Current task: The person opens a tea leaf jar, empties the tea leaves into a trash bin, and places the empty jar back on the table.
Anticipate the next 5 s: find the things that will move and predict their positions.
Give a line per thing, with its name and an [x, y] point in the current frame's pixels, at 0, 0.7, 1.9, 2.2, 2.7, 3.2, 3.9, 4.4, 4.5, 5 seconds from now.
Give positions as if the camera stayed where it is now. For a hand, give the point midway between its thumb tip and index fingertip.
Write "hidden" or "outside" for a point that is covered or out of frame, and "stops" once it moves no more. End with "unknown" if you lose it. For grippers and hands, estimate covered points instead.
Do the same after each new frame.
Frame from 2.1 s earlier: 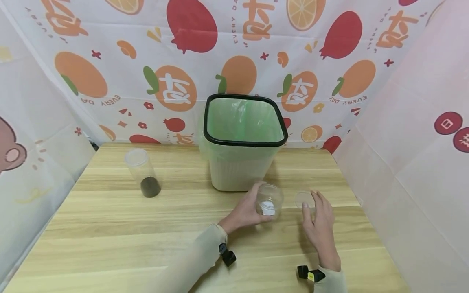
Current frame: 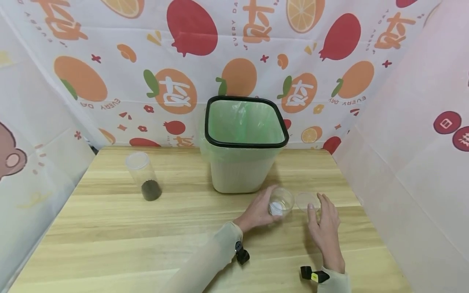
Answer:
left hand: [268, 202] [267, 203] [186, 214] [158, 217] [112, 225] [88, 232] [74, 237] [68, 241] [67, 240] [63, 241]
right hand: [303, 200] [305, 198] [228, 190] [210, 186] [188, 179] [168, 172] [149, 159] [130, 161] [127, 160] [121, 163]

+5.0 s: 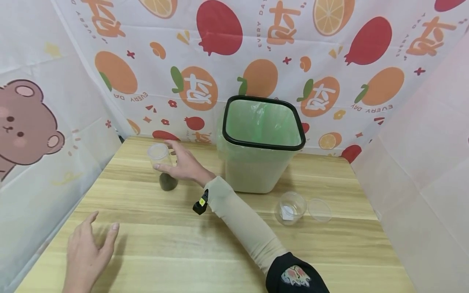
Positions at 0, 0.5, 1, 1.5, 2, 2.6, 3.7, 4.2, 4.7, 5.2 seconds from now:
tall clear plastic tea jar: [163, 166] [164, 166] [165, 164] [179, 163] [188, 166] [210, 171] [239, 168] [243, 170] [247, 170] [248, 170]
small round translucent jar lid: [158, 151] [159, 151] [161, 149] [175, 147] [187, 151] [215, 156] [256, 155] [265, 158] [270, 165] [271, 165]
dark tea leaves: [168, 181] [168, 181] [168, 179] [182, 179] [189, 181] [206, 184] [224, 180] [223, 180] [225, 177] [228, 175]
left hand: [90, 218] [105, 212] [135, 201] [150, 184] [166, 176] [193, 177] [221, 176] [223, 175] [225, 172] [225, 170]
right hand: [144, 153] [144, 154] [148, 152] [161, 148] [172, 153] [201, 159] [244, 155] [249, 158] [251, 162] [253, 163]

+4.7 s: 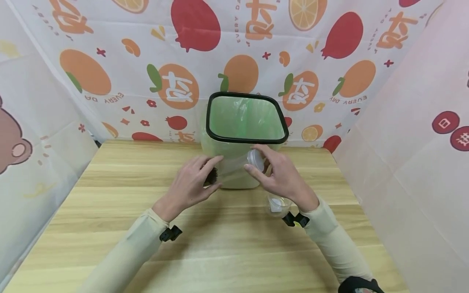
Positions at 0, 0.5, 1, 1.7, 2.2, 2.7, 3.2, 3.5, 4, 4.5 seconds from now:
small round translucent jar lid: [255, 160] [256, 161] [256, 162] [255, 165] [253, 170] [251, 165] [253, 169] stops
right hand: [236, 159] [238, 159] [236, 160] [233, 166] [234, 175] [240, 162] [240, 156] [233, 163] [233, 166] [232, 169]

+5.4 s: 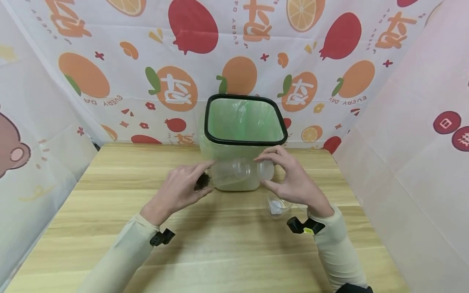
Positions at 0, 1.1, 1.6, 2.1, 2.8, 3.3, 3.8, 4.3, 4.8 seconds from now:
tall clear plastic tea jar: [224, 174] [207, 177] [206, 176] [205, 175] [199, 162] [195, 141] [201, 131] [205, 128] [208, 125]
small round translucent jar lid: [265, 170] [247, 201] [244, 207] [244, 211] [248, 211] stops
dark tea leaves: [202, 181] [188, 185] [187, 183] [186, 183] [179, 172] [171, 154] [174, 145] [179, 139] [184, 133]
left hand: [201, 177] [184, 182] [184, 182] [183, 180] [177, 167] [169, 148] [176, 136] [182, 133] [182, 130]
right hand: [246, 172] [230, 200] [229, 208] [230, 213] [229, 198] [245, 174] [254, 161] [260, 152] [267, 146]

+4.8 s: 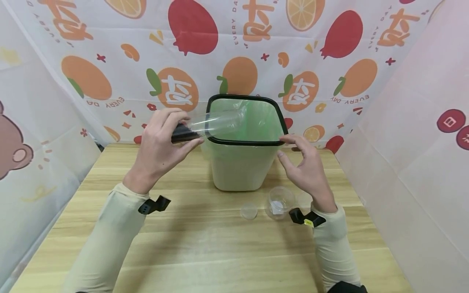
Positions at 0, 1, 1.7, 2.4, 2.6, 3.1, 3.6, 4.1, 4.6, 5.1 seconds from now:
tall clear plastic tea jar: [207, 126] [208, 124] [210, 123] [210, 123] [211, 123] [214, 122] [215, 121] [216, 121] [222, 113] [231, 105]
dark tea leaves: [184, 134] [226, 130] [227, 131] [225, 131] [225, 132] [230, 134] [230, 135] [232, 134] [232, 133] hidden
left hand: [182, 131] [189, 125] [191, 122] [190, 120] [191, 119] [194, 114] [198, 110] [189, 117] [183, 148] [178, 161]
right hand: [267, 146] [266, 142] [242, 133] [215, 127] [212, 128] [212, 130] [211, 129] [211, 128] [214, 124] [218, 119]

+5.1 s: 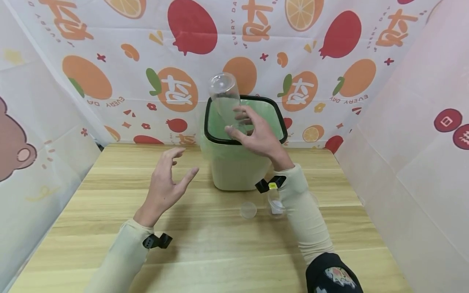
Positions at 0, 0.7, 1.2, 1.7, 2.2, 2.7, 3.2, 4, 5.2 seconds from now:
tall clear plastic tea jar: [229, 104] [240, 97] [235, 99] [231, 105] [233, 112] [227, 119] [222, 126] [230, 126] [216, 152]
left hand: [177, 160] [174, 162] [172, 162] [175, 150] [174, 134] [185, 121] [202, 125] [211, 137] [204, 159]
right hand: [217, 119] [222, 115] [221, 115] [221, 113] [226, 115] [226, 118] [221, 122] [221, 128] [213, 150]

